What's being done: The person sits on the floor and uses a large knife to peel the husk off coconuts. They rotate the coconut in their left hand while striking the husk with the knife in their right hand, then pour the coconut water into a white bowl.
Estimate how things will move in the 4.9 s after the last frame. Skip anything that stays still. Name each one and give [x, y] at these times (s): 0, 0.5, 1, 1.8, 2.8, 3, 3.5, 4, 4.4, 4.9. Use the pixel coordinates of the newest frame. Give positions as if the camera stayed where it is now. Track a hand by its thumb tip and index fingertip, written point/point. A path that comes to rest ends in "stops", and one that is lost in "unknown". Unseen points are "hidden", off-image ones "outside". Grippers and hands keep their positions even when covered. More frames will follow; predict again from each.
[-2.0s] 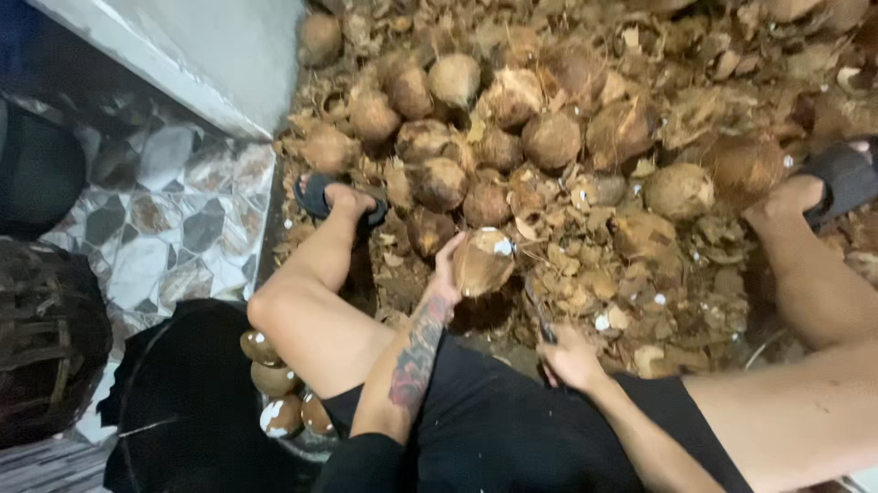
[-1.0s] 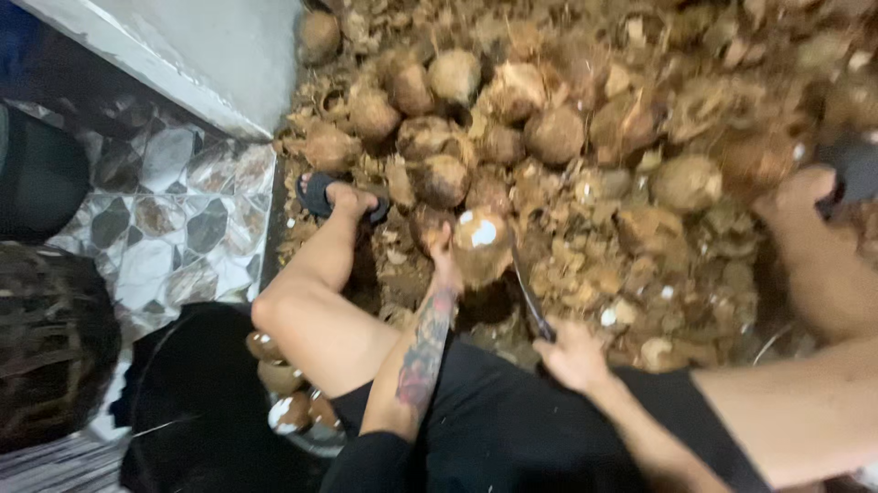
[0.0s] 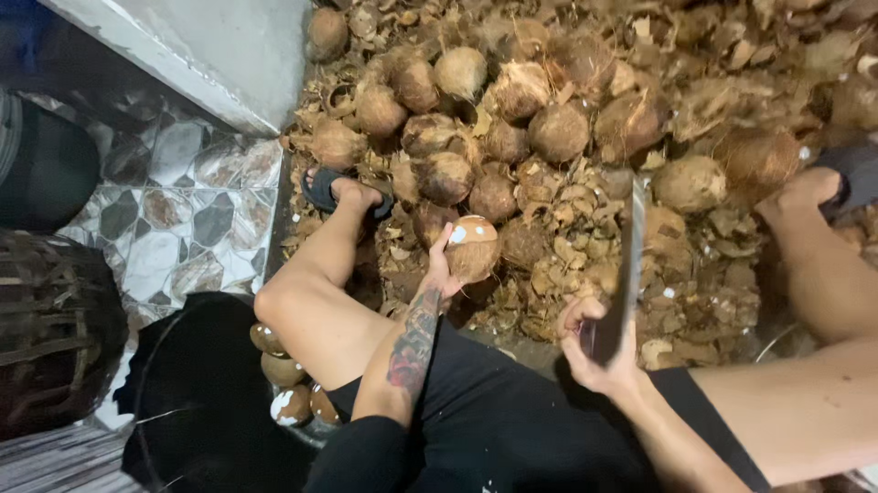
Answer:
partly peeled coconut: [472, 249] [472, 243] [571, 211] outside outside outside outside outside outside outside
large curved knife: [626, 281] [581, 251] [851, 377] outside outside outside outside outside outside outside
left hand: [452, 223]/[480, 236] [446, 225]/[470, 230] [565, 182]/[590, 196] outside outside outside outside outside outside outside
right hand: [559, 331]/[566, 341] [564, 317]/[569, 323] [798, 456]/[783, 457] outside outside outside outside outside outside outside

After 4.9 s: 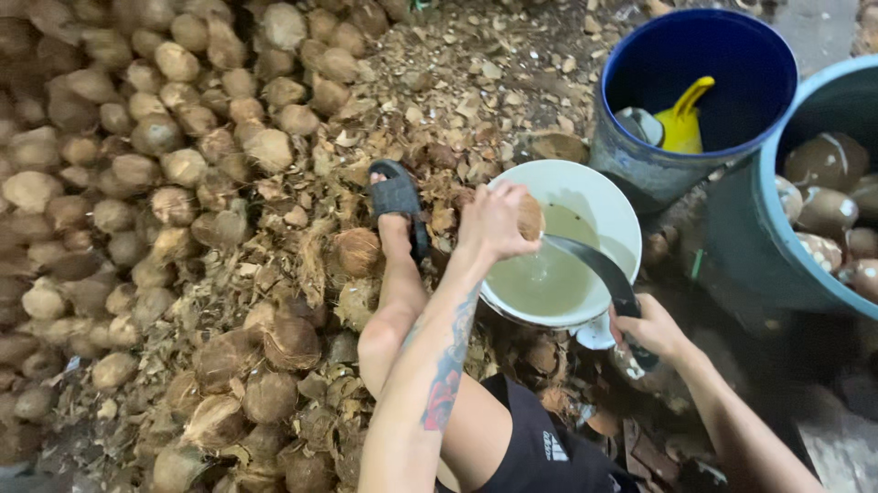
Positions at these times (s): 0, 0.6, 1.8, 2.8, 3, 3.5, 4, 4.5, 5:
partly peeled coconut: [520, 219] [490, 234] outside outside outside outside outside outside outside
large curved knife: [610, 277] [615, 273] outside outside outside outside outside outside outside
left hand: [543, 251]/[528, 198] [484, 208]/[485, 221] outside outside outside outside outside outside outside
right hand: [610, 334]/[612, 343] [609, 319]/[612, 320] outside outside outside outside outside outside outside

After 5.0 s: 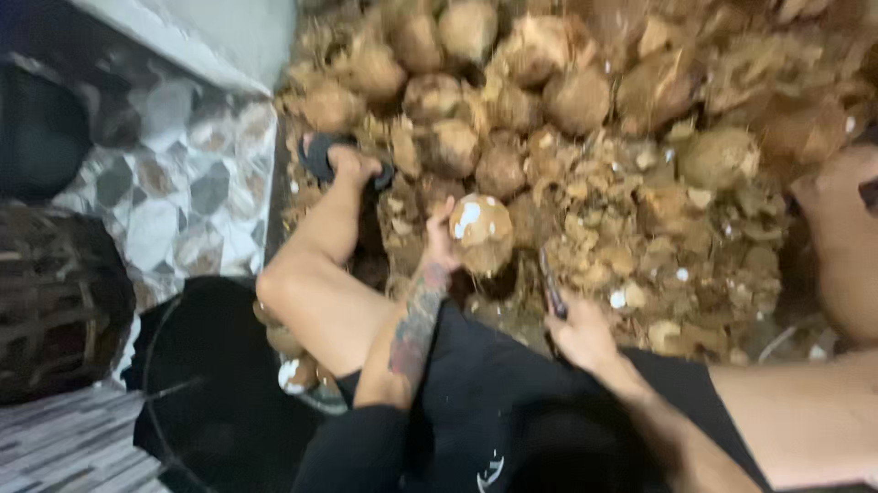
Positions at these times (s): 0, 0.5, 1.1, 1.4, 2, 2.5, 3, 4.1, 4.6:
large curved knife: [553, 290] [542, 320] [554, 309] [675, 296] [679, 372] [519, 277] [530, 289] [562, 311] [535, 283]
left hand: [460, 203]/[489, 206] [465, 215]/[475, 203] [470, 209]/[485, 201] [474, 205]/[487, 208] [480, 208]/[498, 218] [475, 198]/[490, 202] [491, 223]/[505, 191] [479, 214]/[487, 202] [469, 203]/[490, 212]
right hand: [547, 333]/[550, 334] [529, 341]/[536, 340] [536, 340]/[540, 353] [553, 319]/[556, 321] [555, 335]/[557, 325] [521, 345]/[523, 344] [515, 352]/[525, 351] [551, 345]/[555, 354] [547, 347]/[548, 326]

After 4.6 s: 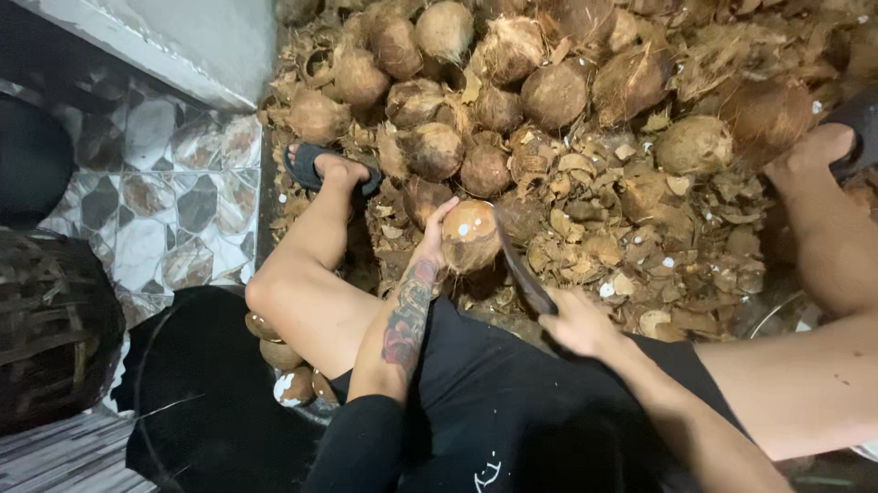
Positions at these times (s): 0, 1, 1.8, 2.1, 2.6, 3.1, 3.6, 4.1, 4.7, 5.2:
large curved knife: [523, 271] [561, 331] [541, 262] [705, 368] [606, 253] [563, 253] [555, 289] [544, 294] [549, 293] [534, 276]
left hand: [454, 197]/[476, 206] [468, 202]/[480, 212] [439, 207]/[464, 205] [469, 207]/[473, 201] [459, 204]/[468, 197] [441, 204]/[454, 197] [442, 229]/[477, 211] [443, 203]/[466, 208] [451, 202]/[464, 200] [462, 203]/[478, 209]
right hand: [538, 333]/[538, 312] [542, 327]/[541, 322] [551, 322]/[555, 321] [561, 326]/[564, 325] [549, 330]/[560, 334] [550, 320]/[554, 320] [547, 325]/[551, 339] [533, 325]/[538, 345] [533, 322]/[538, 329] [531, 310]/[540, 315]

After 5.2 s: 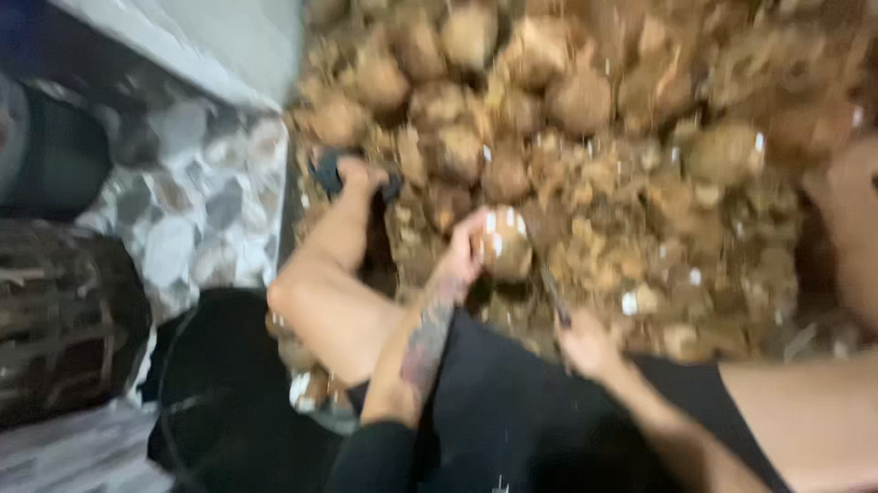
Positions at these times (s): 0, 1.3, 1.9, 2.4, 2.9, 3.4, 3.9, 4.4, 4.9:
partly peeled coconut: [502, 242] [487, 234] [499, 232] [489, 223] [495, 236] [484, 226] stops
large curved knife: [550, 285] [584, 268] [577, 262] [563, 282] [550, 302] [532, 281] [663, 408] [634, 312] [579, 254]
left hand: [479, 208]/[494, 215] [468, 200]/[495, 207] [475, 208]/[499, 212] [457, 209]/[482, 202] [476, 216]/[489, 207] [462, 202]/[483, 201] [462, 210]/[479, 211] [468, 206]/[481, 207] [466, 204]/[484, 205]
right hand: [545, 319]/[555, 325] [568, 343]/[572, 346] [566, 322]/[571, 321] [556, 333]/[565, 355] [543, 335]/[553, 365] [539, 333]/[545, 317] [559, 336]/[567, 331] [559, 333]/[562, 338] [554, 331]/[559, 333]

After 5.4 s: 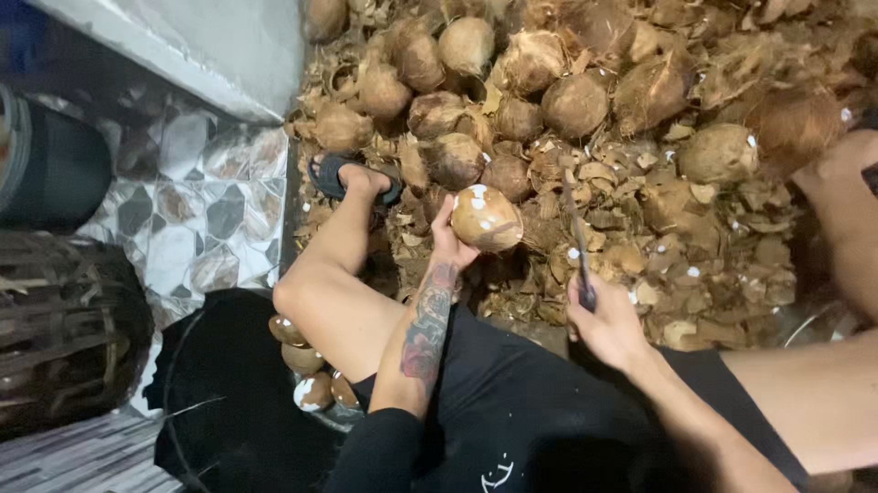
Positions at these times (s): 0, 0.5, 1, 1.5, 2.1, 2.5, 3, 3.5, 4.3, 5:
large curved knife: [579, 249] [576, 273] [543, 286] [593, 337] [642, 385] [532, 260] [534, 250] [688, 394] [545, 277] [550, 254]
left hand: [450, 197]/[482, 198] [449, 198]/[490, 187] [456, 197]/[479, 196] [470, 198]/[488, 207] [466, 204]/[482, 206] [461, 195]/[486, 197] [460, 194]/[481, 198] [469, 199]/[488, 208] [459, 203]/[479, 201] [468, 202]/[492, 198]
right hand: [573, 317]/[572, 320] [564, 318]/[569, 334] [547, 327]/[547, 323] [541, 316]/[546, 310] [559, 323]/[568, 328] [545, 327]/[552, 322] [555, 306]/[555, 305] [567, 327]/[575, 330] [550, 327]/[556, 329] [523, 325]/[534, 317]

